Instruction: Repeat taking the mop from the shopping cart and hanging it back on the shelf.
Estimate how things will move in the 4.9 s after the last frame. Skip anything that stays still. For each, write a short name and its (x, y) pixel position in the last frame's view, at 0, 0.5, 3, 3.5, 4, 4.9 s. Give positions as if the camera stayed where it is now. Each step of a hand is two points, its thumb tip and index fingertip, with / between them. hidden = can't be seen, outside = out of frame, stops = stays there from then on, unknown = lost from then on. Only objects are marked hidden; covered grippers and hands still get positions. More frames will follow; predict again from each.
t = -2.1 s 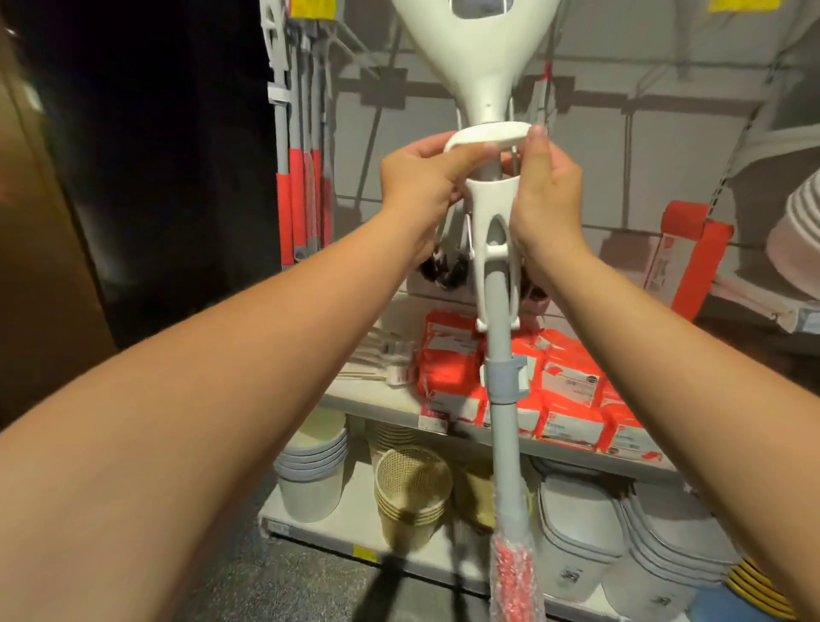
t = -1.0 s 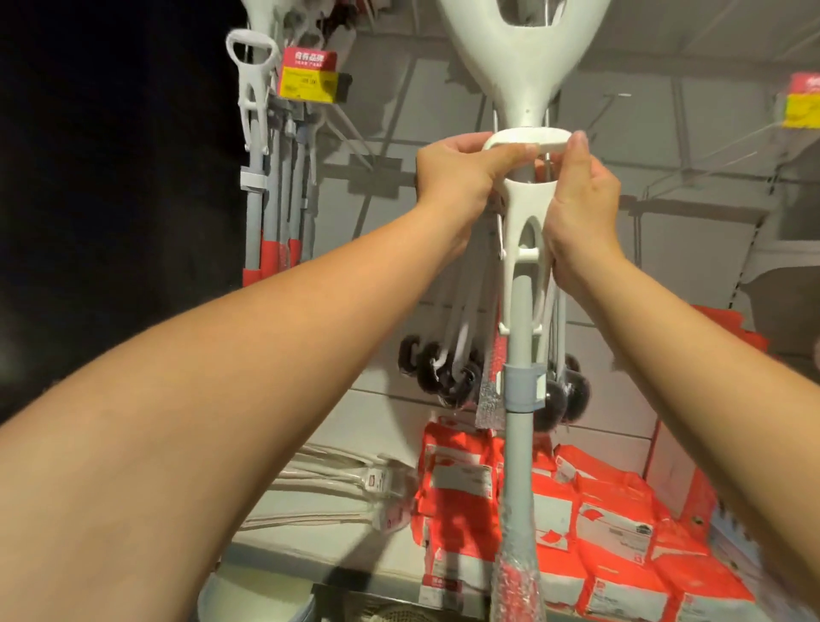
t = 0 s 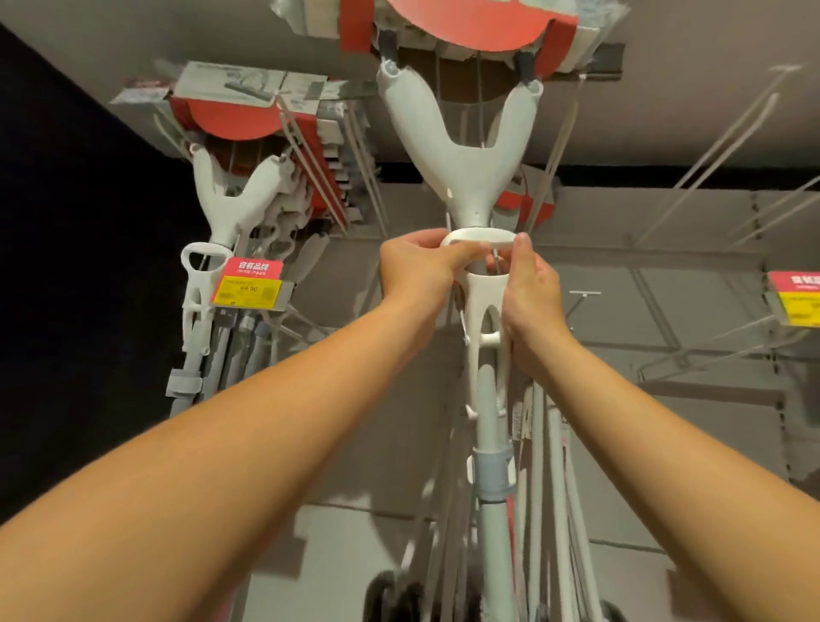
sponge mop with white Y-shaped neck: (487, 346) (511, 290) hidden hidden (492, 328) (491, 329)
left hand: (487, 251)/(471, 241) (520, 175)/(499, 182) unknown
right hand: (518, 238)/(482, 250) (539, 170)/(503, 190) unknown

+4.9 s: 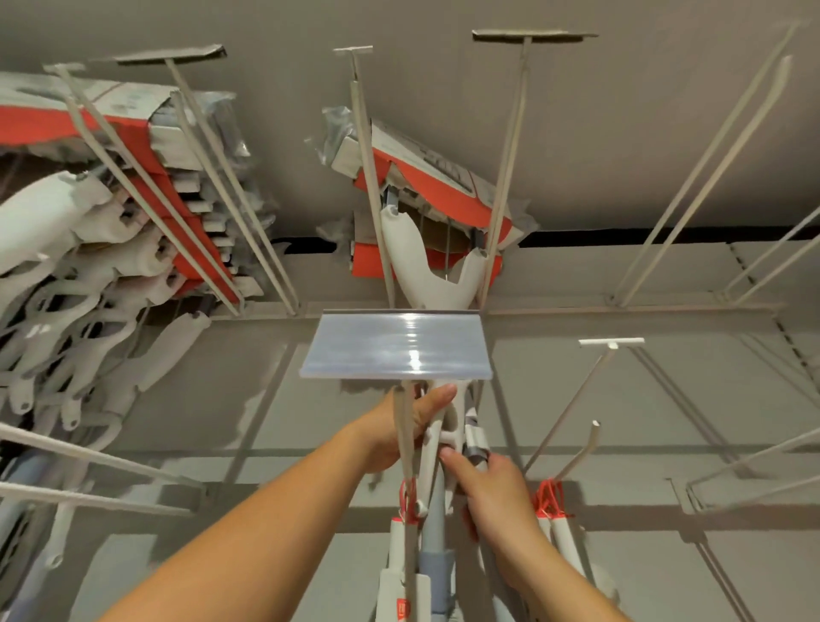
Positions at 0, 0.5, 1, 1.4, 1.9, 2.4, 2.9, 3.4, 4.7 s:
sponge mop with white Y-shaped neck: (442, 442) (444, 440) (444, 424) (449, 421) (445, 432) (444, 499) stops
left hand: (468, 386)/(467, 400) (453, 390)/(451, 391) (453, 397)/(446, 394) (450, 391)/(448, 392) (444, 404)/(448, 421) (399, 505)/(423, 492) unknown
right hand: (436, 442)/(442, 464) (441, 451)/(456, 463) (430, 441)/(421, 441) (422, 432)/(427, 427) (419, 457)/(420, 449) (433, 586)/(431, 589) unknown

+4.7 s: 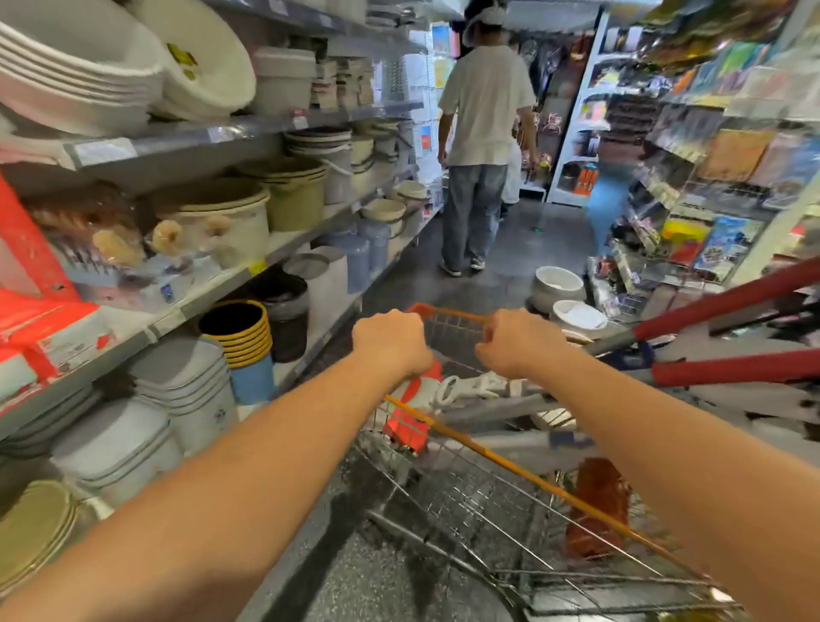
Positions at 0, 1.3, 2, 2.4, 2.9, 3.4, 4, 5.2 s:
sponge mop with gray and red handle: (512, 391) (512, 392) (514, 395) (542, 357) (574, 287) (385, 231) hidden hidden
left hand: (432, 348)/(411, 340) (487, 385)/(474, 400) (482, 387)/(481, 391) (506, 347)/(507, 344) (518, 260)/(514, 261) (303, 131)/(303, 114) unknown
right hand: (477, 345)/(488, 343) (497, 383)/(502, 393) (494, 385)/(504, 399) (520, 342)/(533, 359) (549, 264)/(563, 283) (358, 156)/(361, 216) unknown

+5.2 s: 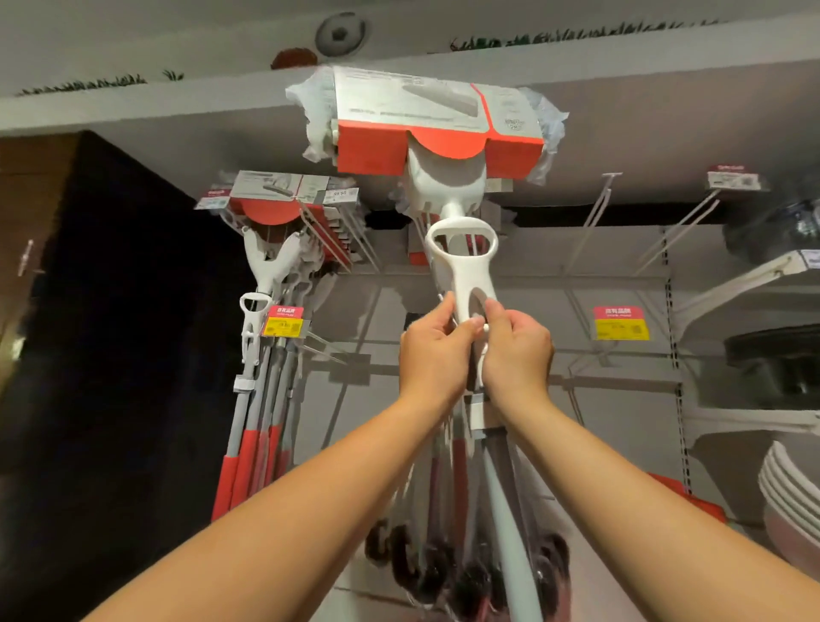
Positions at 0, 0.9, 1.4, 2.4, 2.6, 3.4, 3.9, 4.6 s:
sponge mop with gray and red handle: (478, 378) (452, 307) (459, 306) (459, 303) (460, 333) (453, 343) stops
left hand: (483, 319)/(490, 291) (454, 255)/(450, 259) (466, 269)/(462, 269) (456, 278)/(457, 283) (460, 284)/(459, 283) (420, 349)/(421, 338) (407, 415)/(402, 409) (399, 555)/(391, 549)
right hand: (493, 298)/(483, 336) (456, 248)/(446, 269) (469, 260)/(457, 273) (460, 285)/(460, 299) (463, 291)/(464, 305) (453, 343)/(459, 335) (455, 424)/(459, 428) (458, 590)/(475, 596)

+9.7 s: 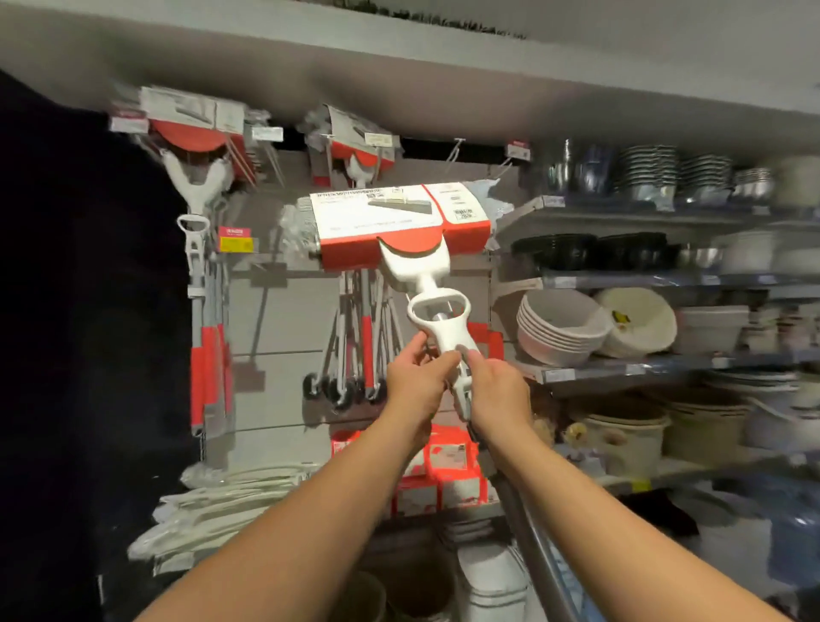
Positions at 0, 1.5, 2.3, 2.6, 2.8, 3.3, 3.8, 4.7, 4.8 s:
sponge mop with gray and red handle: (466, 398) (360, 252) (357, 234) (354, 228) (352, 224) (366, 224) (354, 244) (358, 264) (358, 264)
left hand: (454, 364)/(452, 342) (361, 207)/(355, 196) (361, 196)/(354, 188) (356, 192)/(350, 183) (355, 188)/(350, 179) (369, 197)/(365, 194) (356, 218)/(353, 199) (336, 301)/(331, 300) (338, 309)/(332, 308)
right hand: (470, 345)/(459, 372) (367, 205)/(352, 212) (362, 195)/(349, 205) (357, 189)/(345, 198) (359, 185)/(348, 196) (374, 195)/(367, 203) (365, 210)/(359, 216) (373, 298)/(376, 302) (374, 306)/(377, 308)

